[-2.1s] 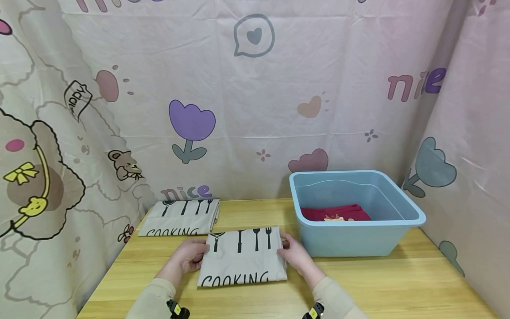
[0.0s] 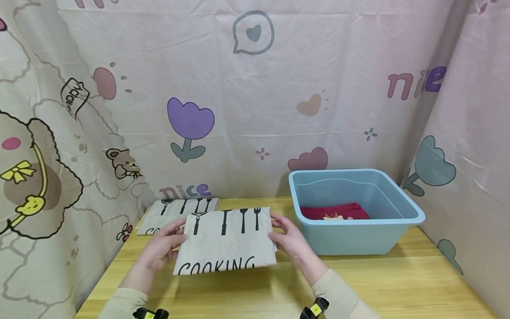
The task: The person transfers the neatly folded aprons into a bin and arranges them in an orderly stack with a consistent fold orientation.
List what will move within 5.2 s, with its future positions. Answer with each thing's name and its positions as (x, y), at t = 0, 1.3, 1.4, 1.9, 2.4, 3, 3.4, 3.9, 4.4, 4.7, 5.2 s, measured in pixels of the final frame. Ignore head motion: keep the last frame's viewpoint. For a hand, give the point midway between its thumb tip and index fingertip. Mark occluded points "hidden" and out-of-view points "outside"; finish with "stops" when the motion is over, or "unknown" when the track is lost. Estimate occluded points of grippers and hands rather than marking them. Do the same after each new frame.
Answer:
folded white apron with COOKING utensil print: (227, 239) (234, 211) (238, 209) (257, 203) (279, 193) (305, 187) (324, 186) (333, 187) (339, 187) (343, 185) (338, 214)
left hand: (181, 229) (182, 198) (185, 197) (205, 189) (226, 177) (254, 171) (274, 171) (289, 174) (295, 174) stops
right hand: (265, 225) (276, 195) (279, 193) (298, 186) (322, 179) (347, 171) (364, 171) (373, 174) (376, 174) (378, 171) (384, 172)

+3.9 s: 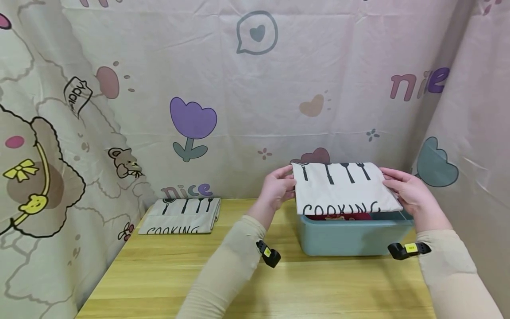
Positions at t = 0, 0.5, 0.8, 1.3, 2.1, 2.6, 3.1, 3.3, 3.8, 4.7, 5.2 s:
folded white apron with COOKING utensil print: (342, 187) (348, 187) (351, 185) (349, 215) stops
left hand: (291, 174) (298, 175) (301, 174) (300, 177) (292, 182) (279, 190) (272, 201) (265, 207) (242, 213) (209, 220) (200, 221)
right hand: (376, 175) (379, 175) (380, 172) (386, 173) (368, 179) (357, 184) (344, 188) (338, 190) (322, 196) (288, 199) (273, 210)

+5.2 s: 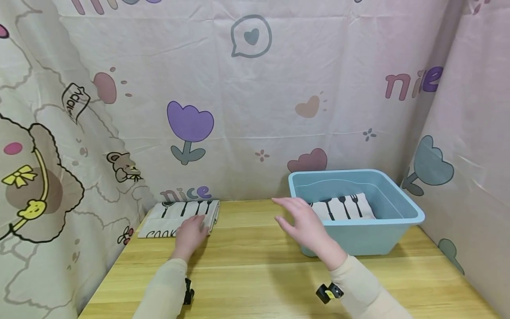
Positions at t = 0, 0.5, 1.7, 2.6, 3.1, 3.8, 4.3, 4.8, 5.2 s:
folded white apron with COOKING utensil print: (178, 218) (179, 219) (193, 231) (217, 243) (222, 247) stops
left hand: (199, 223) (196, 230) (213, 247) (240, 266) (244, 270) (217, 244) (183, 236) (174, 238) (176, 239)
right hand: (270, 211) (257, 220) (250, 234) (258, 234) (261, 235) stops

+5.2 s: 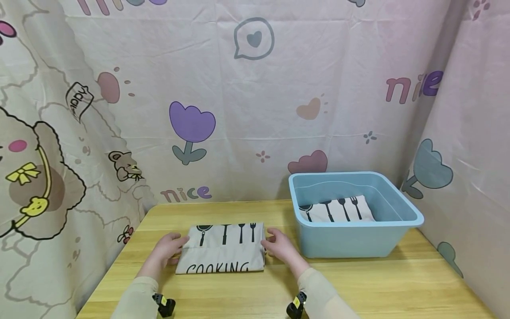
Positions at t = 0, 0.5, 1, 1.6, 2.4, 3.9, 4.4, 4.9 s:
folded white apron with COOKING utensil print: (223, 247) (224, 247) (224, 249) (223, 244) (217, 227) (246, 203) (277, 199) (303, 195)
left hand: (176, 238) (179, 241) (181, 243) (179, 238) (169, 221) (193, 197) (223, 192) (250, 188)
right hand: (260, 239) (260, 240) (258, 242) (258, 237) (256, 218) (291, 191) (320, 188) (347, 185)

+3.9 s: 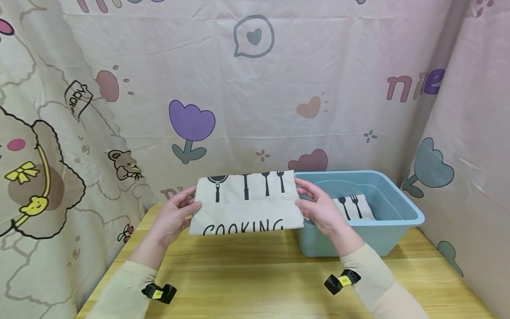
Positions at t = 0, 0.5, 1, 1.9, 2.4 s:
folded white apron with COOKING utensil print: (246, 202) (277, 198) (303, 195) (341, 189) (347, 189)
left hand: (193, 196) (223, 192) (250, 187) (290, 179) (299, 180)
right hand: (292, 191) (321, 187) (347, 184) (382, 182) (385, 181)

